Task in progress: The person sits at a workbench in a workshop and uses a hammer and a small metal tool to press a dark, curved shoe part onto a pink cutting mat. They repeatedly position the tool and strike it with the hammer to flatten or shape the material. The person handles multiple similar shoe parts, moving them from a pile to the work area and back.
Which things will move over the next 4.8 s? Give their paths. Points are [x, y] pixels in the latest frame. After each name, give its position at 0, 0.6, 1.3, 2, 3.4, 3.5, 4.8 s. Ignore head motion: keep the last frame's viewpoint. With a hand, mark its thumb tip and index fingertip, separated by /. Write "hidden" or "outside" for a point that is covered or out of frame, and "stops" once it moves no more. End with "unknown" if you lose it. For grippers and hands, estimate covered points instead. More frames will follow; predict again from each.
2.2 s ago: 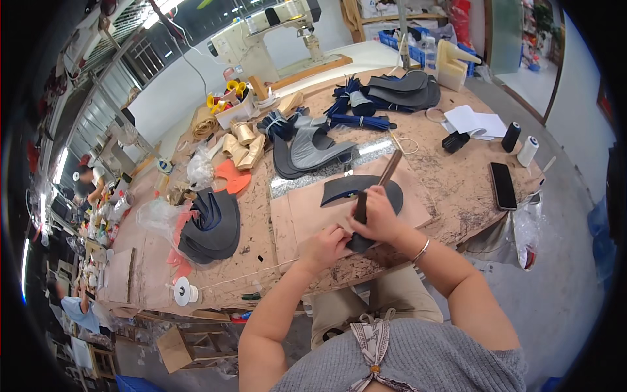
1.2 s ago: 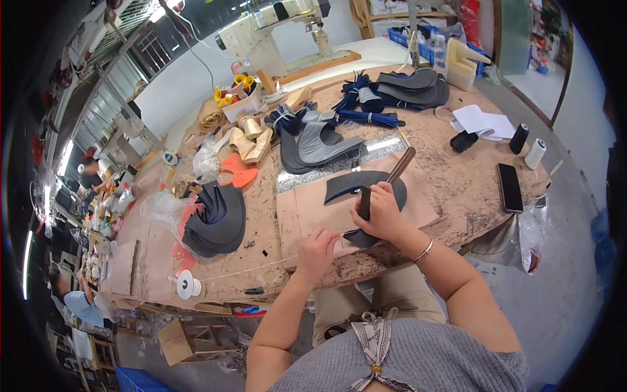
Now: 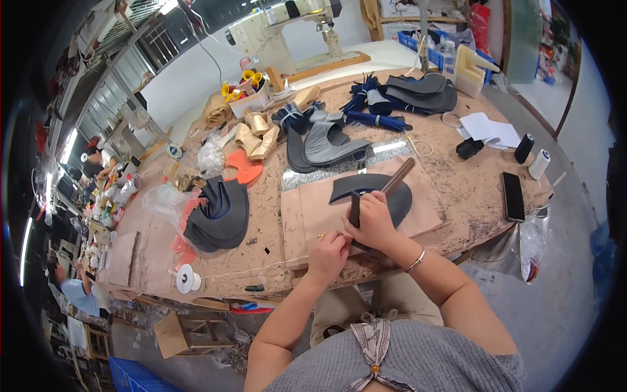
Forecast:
wooden-handled hammer: [377, 196] [380, 194] [368, 203] [426, 189] stops
dark curved shoe upper with blue edge: [377, 182] [370, 183] [366, 186] [384, 197] [384, 197] [384, 197] [365, 186]
thin white reinforcing tape: [274, 265] [272, 267] [272, 267] [267, 265] [267, 264] [267, 264] [261, 276]
left hand: [346, 242]/[347, 240] [344, 246]/[344, 244] [338, 254]/[338, 249] [341, 243]/[338, 242] [341, 250]/[337, 249] [341, 250]/[337, 249] [356, 187]/[356, 186]
right hand: [347, 212]/[356, 211] [345, 216]/[353, 215] [333, 225]/[341, 224] [374, 171]/[389, 165] [354, 249]/[356, 243] [356, 248]/[356, 243] [422, 187]/[428, 181]

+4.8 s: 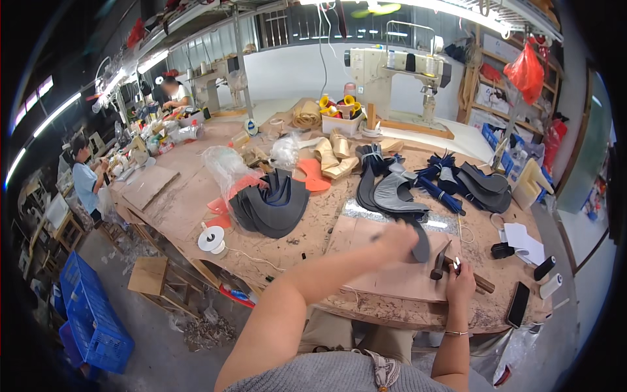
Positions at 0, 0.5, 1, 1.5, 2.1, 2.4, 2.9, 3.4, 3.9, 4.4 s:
dark curved shoe upper with blue edge: [418, 242] [280, 213] [285, 211] stops
dark curved shoe upper: [388, 196] [388, 196] [388, 196] [389, 195] [397, 244] [389, 245] [392, 249] [393, 254] [392, 255] [385, 270]
small green and yellow thread snips: [457, 266] [454, 268] [446, 271] [449, 270] [410, 251] [396, 238] [394, 242] [394, 246] [395, 249] [395, 253]
left hand: [402, 241]/[403, 240] [257, 199]/[260, 199] [320, 202]/[320, 199] [387, 200]/[373, 182] [380, 218]/[382, 205] [383, 249]/[382, 225] [387, 258]/[382, 232] [386, 264]/[384, 238] [385, 266]/[384, 240] [378, 255]/[385, 247]
right hand: [452, 267]/[458, 263] [449, 271]/[457, 265] [444, 272]/[454, 264] [443, 271]/[453, 264] [404, 248]/[413, 240] [392, 244]/[401, 228] [393, 248]/[401, 230] [398, 247]/[406, 232] [402, 244]/[407, 232] [381, 256]/[396, 237]

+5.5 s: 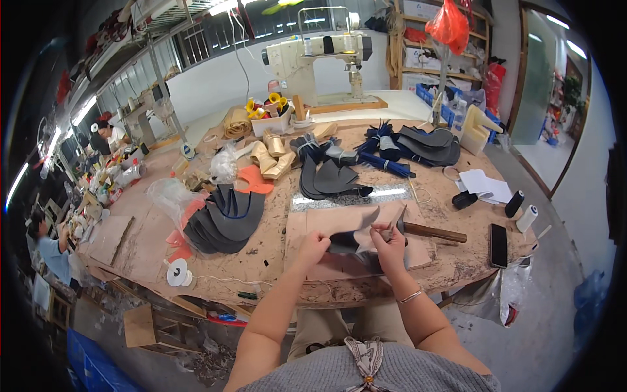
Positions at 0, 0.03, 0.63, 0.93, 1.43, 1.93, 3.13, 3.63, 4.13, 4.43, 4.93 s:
dark curved shoe upper: [341, 243] [340, 240] [329, 245] [326, 243] [323, 240] [327, 240] [327, 240] [327, 240] [327, 240] [327, 240] [323, 244]
thin white reinforcing tape: [260, 282] [260, 282] [260, 282] [260, 282] [260, 282] [260, 282] [272, 282] [272, 281] [264, 281] [267, 277] [291, 271]
small green and yellow thread snips: [386, 233] [386, 233] [469, 327] [463, 318] [450, 298] [432, 271] [445, 212] stops
clear plastic backing film: [366, 250] [367, 250] [452, 338] [442, 332] [449, 319] [404, 307] hidden hidden hidden hidden hidden
left hand: [328, 241]/[329, 240] [327, 239]/[327, 238] [323, 225]/[325, 220] [360, 249]/[353, 220] [360, 259]/[352, 228] [408, 298]/[415, 287] [332, 266]/[331, 264] [344, 256]/[344, 253] [325, 285]/[331, 282] [335, 248]/[335, 246] [378, 252]/[377, 251]
right hand: [366, 235]/[369, 226] [369, 234]/[371, 227] [469, 342]/[480, 331] [460, 342]/[466, 327] [459, 304]/[459, 301] [433, 273]/[431, 261] [393, 222]/[405, 221] [391, 224]/[402, 222] [393, 224]/[403, 223] [392, 225]/[402, 221] [399, 228]/[408, 229]

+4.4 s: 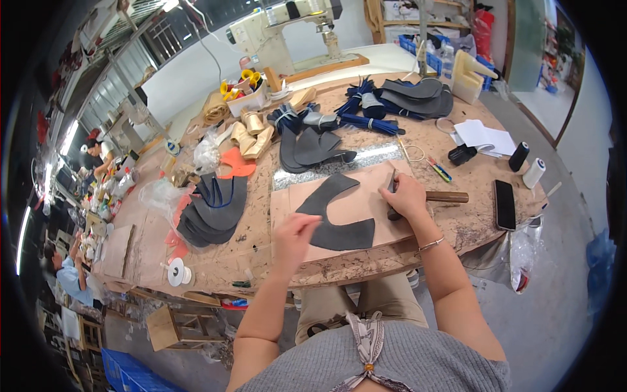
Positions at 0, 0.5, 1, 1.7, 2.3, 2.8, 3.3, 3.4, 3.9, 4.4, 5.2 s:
wooden-handled hammer: [414, 196] [418, 200] [418, 199] [404, 192] [407, 190] [416, 196] [415, 186] [416, 190] [401, 194] [423, 176] [414, 174]
dark curved shoe upper: [311, 211] [308, 221] [308, 218] [308, 216] [310, 220] [311, 221] [313, 220] [313, 221] [310, 222] [326, 220] [329, 223]
thin white reinforcing tape: [250, 267] [280, 256] [280, 252] [271, 248] [254, 260] [258, 255] [256, 255] [254, 256] [247, 260] [251, 265] [247, 267]
left hand: [319, 225]/[319, 223] [370, 222]/[368, 220] [374, 222]/[369, 216] [354, 227]/[361, 222] [370, 220]/[366, 219] [367, 226]/[372, 220] [368, 227]/[373, 220] [369, 226]/[373, 219] [360, 228]/[365, 225] [374, 220]/[374, 219] [368, 224]/[368, 223]
right hand: [383, 189]/[394, 184] [388, 194]/[400, 194] [390, 193]/[399, 191] [371, 200]/[384, 199] [374, 199]/[384, 197] [384, 198]/[393, 195] [380, 198]/[389, 195] [381, 200]/[390, 197] [371, 206]/[379, 201] [390, 192]/[397, 185] [381, 196]/[386, 191]

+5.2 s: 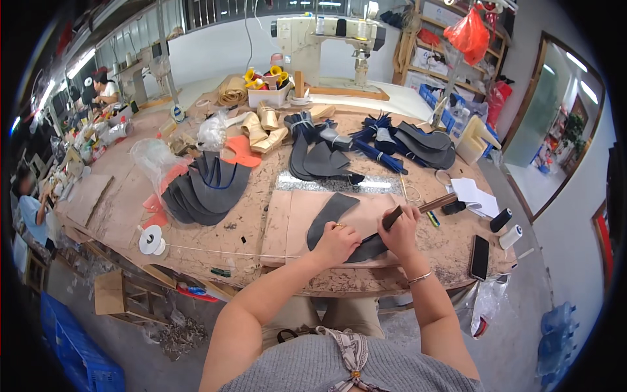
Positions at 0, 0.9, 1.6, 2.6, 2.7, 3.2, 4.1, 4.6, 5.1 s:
wooden-handled hammer: [411, 212] [410, 210] [395, 215] [395, 217] [397, 217] [392, 212] [400, 216] [405, 216] [397, 222]
dark curved shoe upper: [320, 235] [324, 244] [329, 252] [337, 259] [337, 260] [342, 260] [364, 264] [361, 260] [349, 258]
thin white reinforcing tape: [250, 255] [248, 259] [249, 261] [254, 232] [253, 233] [250, 238] [253, 254] [250, 257] [245, 257]
left hand: [357, 246]/[357, 244] [357, 243]/[356, 241] [360, 245]/[357, 239] [343, 243]/[346, 235] [348, 244]/[351, 240] [347, 243]/[347, 243] [358, 243]/[359, 241] [352, 247]/[354, 246] [325, 259]/[323, 254]
right hand: [377, 223]/[384, 220] [374, 219]/[381, 216] [367, 221]/[374, 217] [364, 223]/[372, 218] [365, 223]/[373, 218] [364, 225]/[370, 221] [375, 220]/[382, 217] [373, 224]/[380, 221] [366, 227]/[375, 221]

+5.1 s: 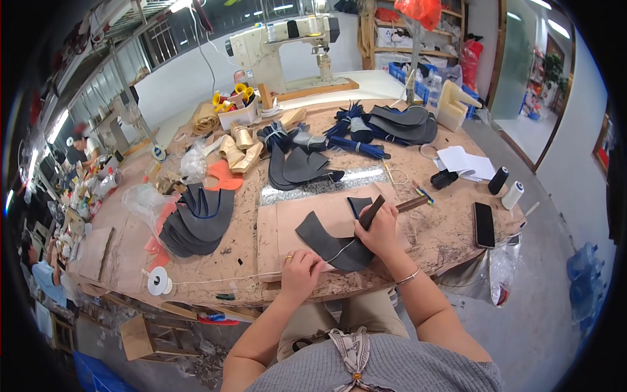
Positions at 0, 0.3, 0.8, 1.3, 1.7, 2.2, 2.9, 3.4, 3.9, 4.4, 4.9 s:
wooden-handled hammer: [387, 211] [389, 211] [388, 210] [389, 206] [399, 197] [386, 206] [384, 207] [386, 200] [401, 200] [385, 205] [385, 209]
dark curved shoe upper: [347, 257] [347, 256] [347, 255] [354, 256] [364, 247] [364, 250] [362, 249] [363, 245] [373, 235] [369, 243] [368, 239]
thin white reinforcing tape: [245, 277] [243, 275] [241, 266] [250, 262] [251, 275] [249, 269] [250, 269] [249, 271] [254, 273] [251, 274] [240, 279]
left hand: [323, 263]/[320, 259] [319, 257]/[312, 255] [325, 238]/[323, 233] [342, 245]/[347, 243] [350, 238]/[350, 239] [347, 240]/[347, 239] [345, 241]/[345, 239] [346, 242]/[346, 240] [359, 237]/[357, 234] [356, 241]/[354, 238] [322, 269]/[319, 267]
right hand: [356, 222]/[364, 215] [357, 223]/[365, 216] [356, 222]/[363, 213] [357, 219]/[365, 212] [363, 212]/[368, 208] [360, 216]/[364, 215] [354, 222]/[360, 218] [356, 218]/[363, 213] [364, 213]/[370, 209] [362, 215]/[367, 211] [358, 219]/[364, 215]

